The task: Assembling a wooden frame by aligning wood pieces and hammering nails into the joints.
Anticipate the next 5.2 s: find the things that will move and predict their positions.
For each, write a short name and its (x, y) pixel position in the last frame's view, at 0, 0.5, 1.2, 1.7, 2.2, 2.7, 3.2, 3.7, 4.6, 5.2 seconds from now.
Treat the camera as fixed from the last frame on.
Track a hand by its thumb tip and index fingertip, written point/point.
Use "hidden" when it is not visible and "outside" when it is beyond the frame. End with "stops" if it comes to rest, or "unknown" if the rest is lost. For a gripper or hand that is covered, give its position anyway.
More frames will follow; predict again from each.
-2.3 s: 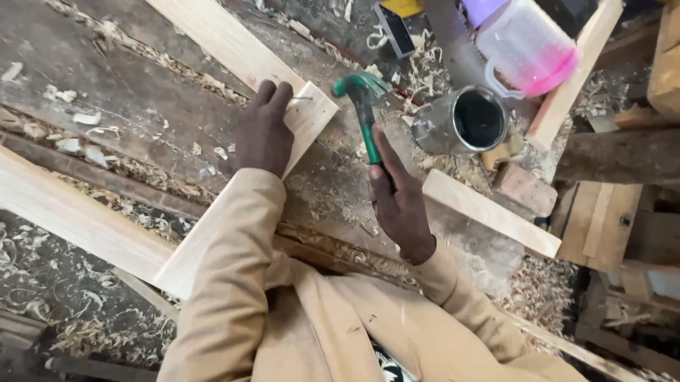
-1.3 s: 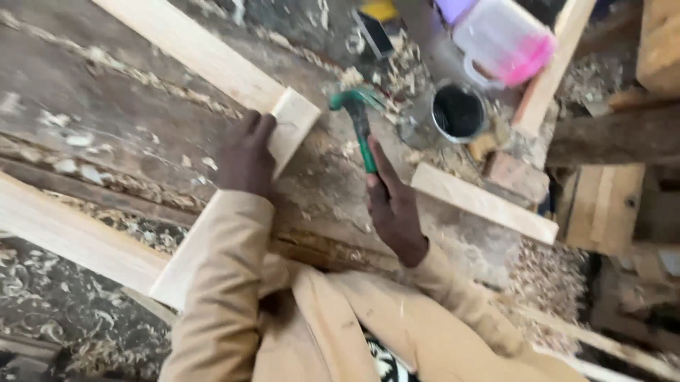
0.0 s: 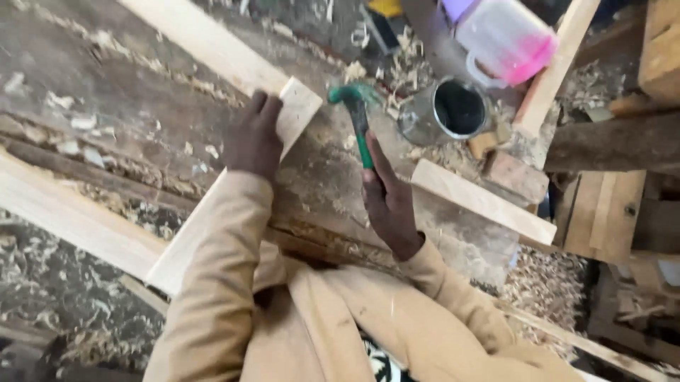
green claw hammer with black grip: (362, 142) (346, 144) (398, 153) (389, 163) (389, 163) (389, 163) (389, 163) (389, 163) (389, 163) (392, 149)
pale rectangular wooden frame: (112, 117) (112, 117) (112, 117) (72, 114) (13, 53) outside outside stops
small bunch of steel nails: hidden hidden hidden hidden hidden hidden hidden (244, 107) (348, 133) (265, 117)
left hand: (269, 118)/(279, 108) (276, 110)/(285, 111) (287, 153)/(290, 146) (46, 291)/(35, 279) (33, 184)/(87, 171) (93, 84)/(87, 95) (171, 91)/(183, 96) (242, 80)/(255, 85) (344, 112)/(354, 120) (282, 116)/(287, 117)
right hand: (374, 175)/(375, 137) (357, 175)/(355, 141) (404, 181)/(396, 149) (258, 174)/(261, 183) (292, 93)/(297, 117) (315, 53)/(319, 84) (373, 147)/(383, 140) (313, 168)/(318, 161) (364, 135)/(353, 144) (384, 171)/(405, 155)

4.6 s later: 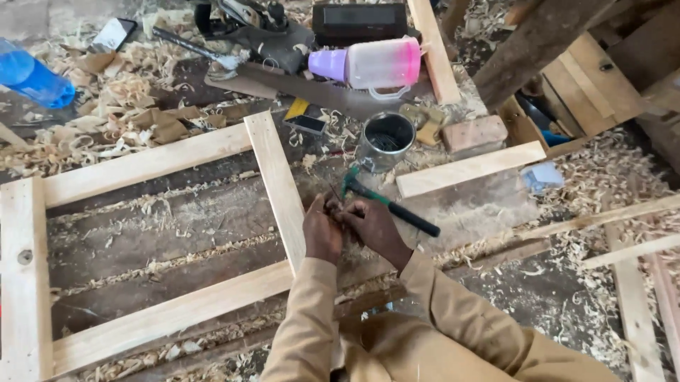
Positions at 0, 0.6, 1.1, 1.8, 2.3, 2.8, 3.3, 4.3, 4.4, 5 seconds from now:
green claw hammer with black grip: (385, 202) (372, 196) (349, 284) (359, 300) (368, 228) (374, 230) stops
pale rectangular wooden frame: (157, 244) (157, 244) (157, 244) (157, 244) (199, 221) (198, 233) (208, 238) (215, 242) (215, 246) (204, 243)
small bunch of steel nails: (335, 210) (276, 249) hidden hidden hidden hidden hidden hidden hidden hidden
left hand: (322, 197)/(332, 197) (285, 240)/(288, 237) (307, 260)/(311, 262) (305, 263)/(310, 265) (304, 288)/(276, 255) (311, 276)/(281, 251) (314, 275)/(277, 254) (314, 275)/(300, 242) (313, 275)/(299, 244) (307, 281)/(293, 253)
right hand: (345, 206)/(342, 216) (377, 215)/(383, 193) (356, 320)/(353, 284) (357, 347)/(356, 316) (361, 241)/(359, 237) (280, 211)/(291, 190) (277, 227)/(290, 216) (294, 206)/(305, 214) (313, 213)/(312, 223) (328, 261)/(329, 254)

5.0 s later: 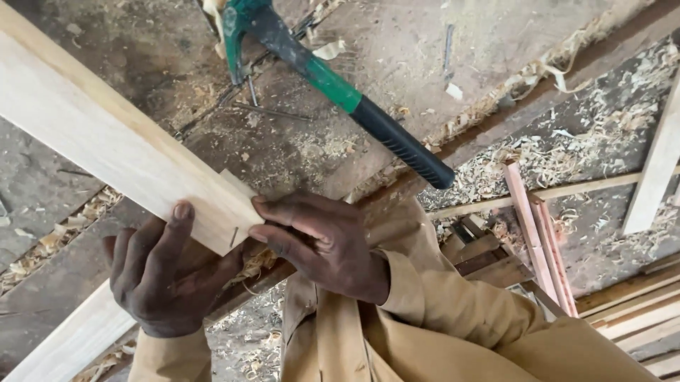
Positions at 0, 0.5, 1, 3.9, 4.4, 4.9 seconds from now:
green claw hammer with black grip: (338, 90) (338, 90) (338, 90) hidden hidden (349, 28)
pale rectangular wooden frame: (32, 223) (30, 227) outside stops
left hand: (243, 245)/(187, 213) (236, 248)/(188, 210) (237, 241)/(177, 212) outside unknown
right hand: (255, 234)/(253, 208) (260, 234)/(255, 206) (335, 170)/(370, 111) unknown

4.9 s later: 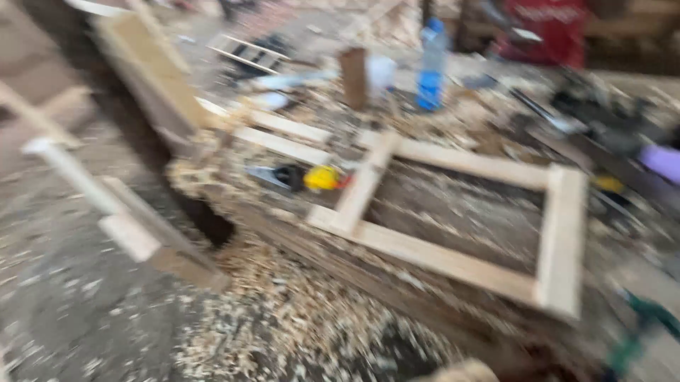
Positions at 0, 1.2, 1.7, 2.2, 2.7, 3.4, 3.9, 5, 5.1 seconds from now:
green claw hammer with black grip: (629, 350) (607, 335) (642, 367) (621, 334) (600, 344) (607, 337) (616, 334) (615, 310) (616, 312)
left hand: (550, 362)/(551, 358) (564, 300)/(565, 305) (550, 278)/(561, 275) (524, 265)/(530, 257) (523, 260)/(518, 240) (562, 276)/(563, 278) (564, 283)/(568, 287) stops
right hand: (561, 380)/(552, 348) (611, 370)/(612, 334) outside outside/(631, 350) (609, 369)/(614, 335) (615, 375)/(618, 342) (622, 364)/(625, 331) (621, 353)/(621, 318) (627, 354)/(627, 319)

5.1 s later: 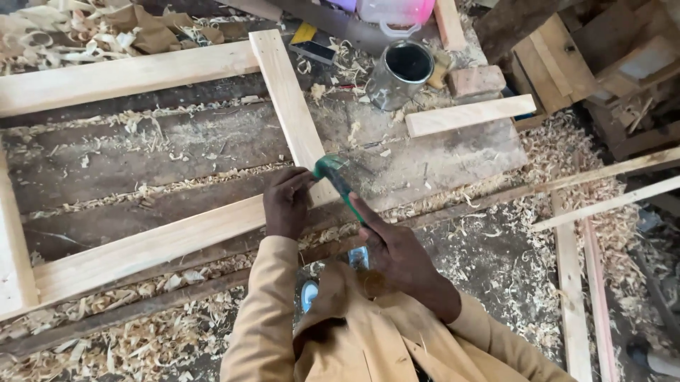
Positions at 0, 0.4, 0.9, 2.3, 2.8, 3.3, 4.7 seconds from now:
green claw hammer with black grip: (348, 199) (354, 202) (351, 189) (412, 135) stops
open metal tin can: (401, 74) (401, 74) (401, 74) (403, 68) (446, 53) (404, 67) (436, 59)
left hand: (311, 176)/(316, 175) (301, 177)/(312, 174) (280, 180)/(304, 159) (265, 171)/(279, 158) (274, 173)/(284, 159) (278, 171)/(289, 160) (310, 163)/(316, 159)
right hand: (371, 232)/(359, 198) (375, 236)/(363, 201) (368, 221)/(356, 189) (397, 63)/(394, 62) (401, 76)/(408, 85) (416, 70)/(409, 71) (347, 179)/(341, 167)

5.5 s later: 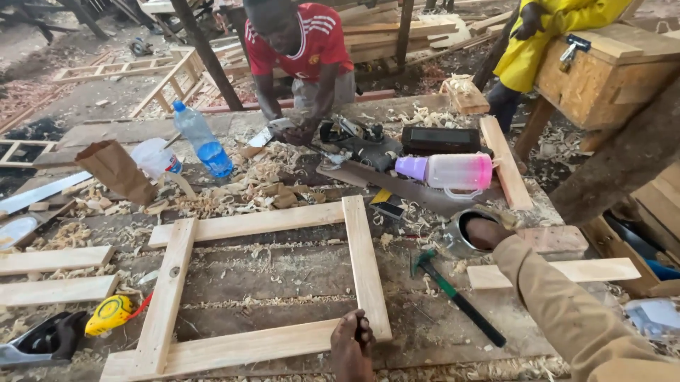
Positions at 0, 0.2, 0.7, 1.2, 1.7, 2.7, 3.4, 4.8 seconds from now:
green claw hammer with black grip: (452, 292) (452, 292) (452, 292) (452, 292) (433, 307) (400, 338) (420, 338) (411, 354)
left hand: (351, 315)/(362, 313) (352, 330)/(354, 320) (389, 321)/(392, 308) (397, 334)/(401, 334) (377, 313)/(380, 313) (379, 315)/(383, 318) (342, 304)/(345, 293) (366, 304)/(366, 308)
right hand: (460, 225)/(473, 221) (456, 227)/(459, 225) (475, 265)/(467, 264) (454, 328)/(468, 306) (441, 343)/(437, 330) (426, 381)/(415, 345) outside/(435, 353) outside/(424, 352)

